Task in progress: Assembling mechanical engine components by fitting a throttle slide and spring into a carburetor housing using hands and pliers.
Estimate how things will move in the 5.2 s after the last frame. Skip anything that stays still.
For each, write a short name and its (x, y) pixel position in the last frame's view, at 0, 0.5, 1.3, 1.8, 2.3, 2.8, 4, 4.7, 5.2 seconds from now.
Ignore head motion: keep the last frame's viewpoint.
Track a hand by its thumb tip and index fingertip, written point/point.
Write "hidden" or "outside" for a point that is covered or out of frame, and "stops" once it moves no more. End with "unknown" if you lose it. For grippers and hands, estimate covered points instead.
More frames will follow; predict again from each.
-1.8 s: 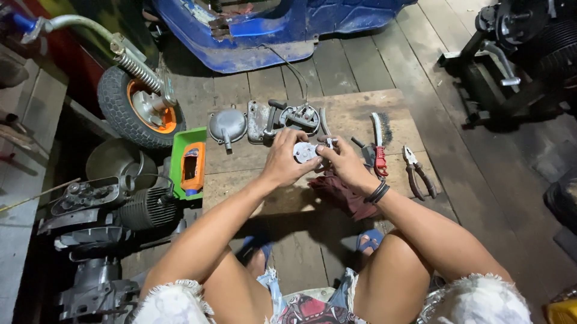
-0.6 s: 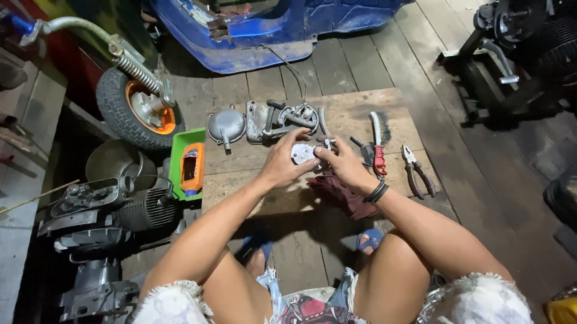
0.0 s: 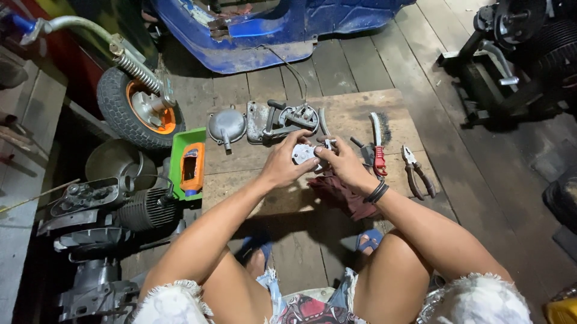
left hand: (316, 163)/(310, 134) (317, 161)/(305, 135) (318, 164)/(311, 135) (316, 165)/(314, 138) (315, 163)/(313, 140) (315, 164)/(314, 141) (314, 168)/(313, 140) (319, 173)/(313, 130) (322, 176)/(316, 129)
right hand: (317, 149)/(321, 140) (318, 148)/(320, 139) (317, 150)/(320, 140) (318, 150)/(321, 139) (318, 149)/(320, 140) (317, 149)/(318, 140) (315, 152)/(317, 141) (317, 143)/(321, 143) (325, 138)/(327, 138)

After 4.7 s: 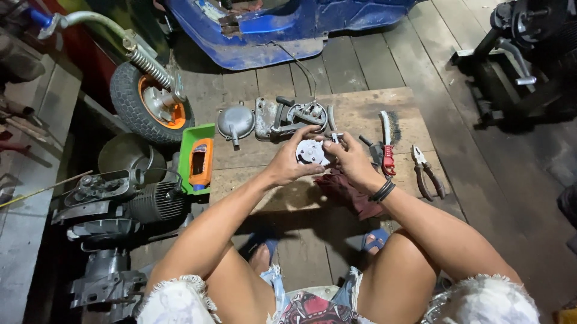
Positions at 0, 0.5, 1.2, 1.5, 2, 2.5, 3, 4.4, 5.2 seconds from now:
right hand: (324, 142)/(328, 142) (332, 137)/(334, 137) (334, 137)/(336, 138) (335, 134)/(336, 133) (336, 134)/(340, 130) (335, 135)/(339, 131) (334, 137)/(338, 134) (333, 139)/(337, 138) (334, 140)/(336, 140)

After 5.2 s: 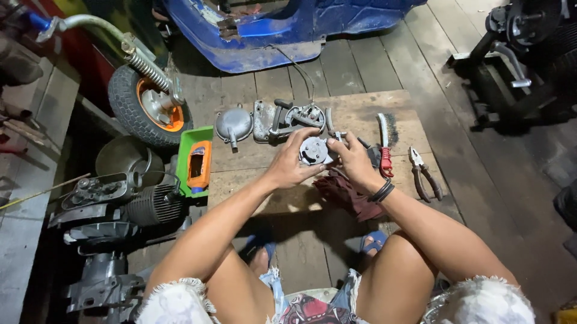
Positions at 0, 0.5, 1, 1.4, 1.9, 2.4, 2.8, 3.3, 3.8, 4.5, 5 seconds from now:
left hand: (324, 168)/(319, 130) (324, 172)/(317, 127) (322, 173)/(315, 127) (322, 175)/(319, 130) (322, 173)/(305, 116) (319, 175)/(313, 121) (320, 175)/(321, 130) (320, 175)/(319, 130) (319, 175)/(319, 132) stops
right hand: (331, 140)/(334, 140) (328, 143)/(328, 138) (327, 144)/(329, 138) (323, 143)/(326, 142) (327, 143)/(328, 139) (325, 144)/(327, 141) stops

